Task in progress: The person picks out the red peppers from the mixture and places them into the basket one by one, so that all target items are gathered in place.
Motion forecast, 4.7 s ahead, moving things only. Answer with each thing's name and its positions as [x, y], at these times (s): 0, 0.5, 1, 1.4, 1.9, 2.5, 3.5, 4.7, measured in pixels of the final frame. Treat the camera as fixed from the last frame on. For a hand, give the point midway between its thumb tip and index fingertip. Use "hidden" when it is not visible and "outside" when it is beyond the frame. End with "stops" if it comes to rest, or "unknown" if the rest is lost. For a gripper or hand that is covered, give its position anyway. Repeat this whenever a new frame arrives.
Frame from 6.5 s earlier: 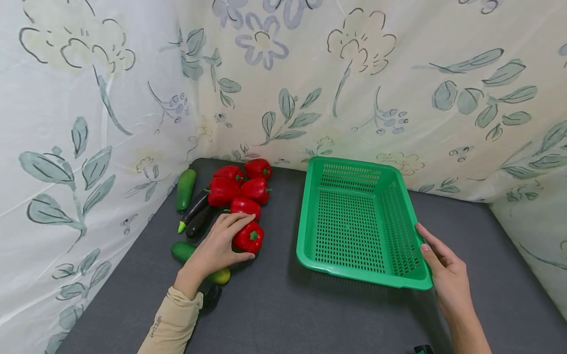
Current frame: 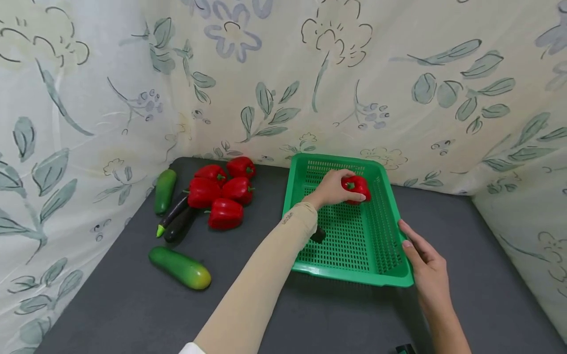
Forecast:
left hand: [361, 186] [354, 186] [351, 183] [351, 184] [352, 184] [362, 175] [228, 201] [221, 213]

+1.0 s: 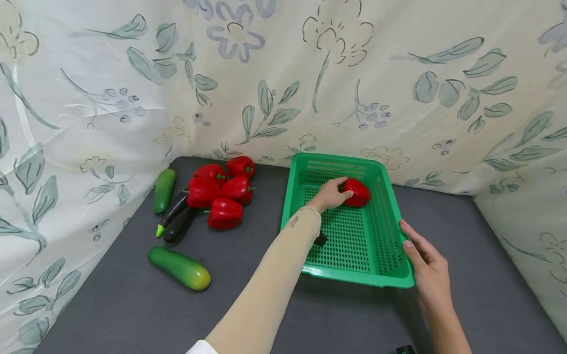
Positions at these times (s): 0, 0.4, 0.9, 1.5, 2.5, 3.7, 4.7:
left hand: [352, 185] [352, 185] [353, 185] [364, 177] [228, 204] [221, 217] [225, 218]

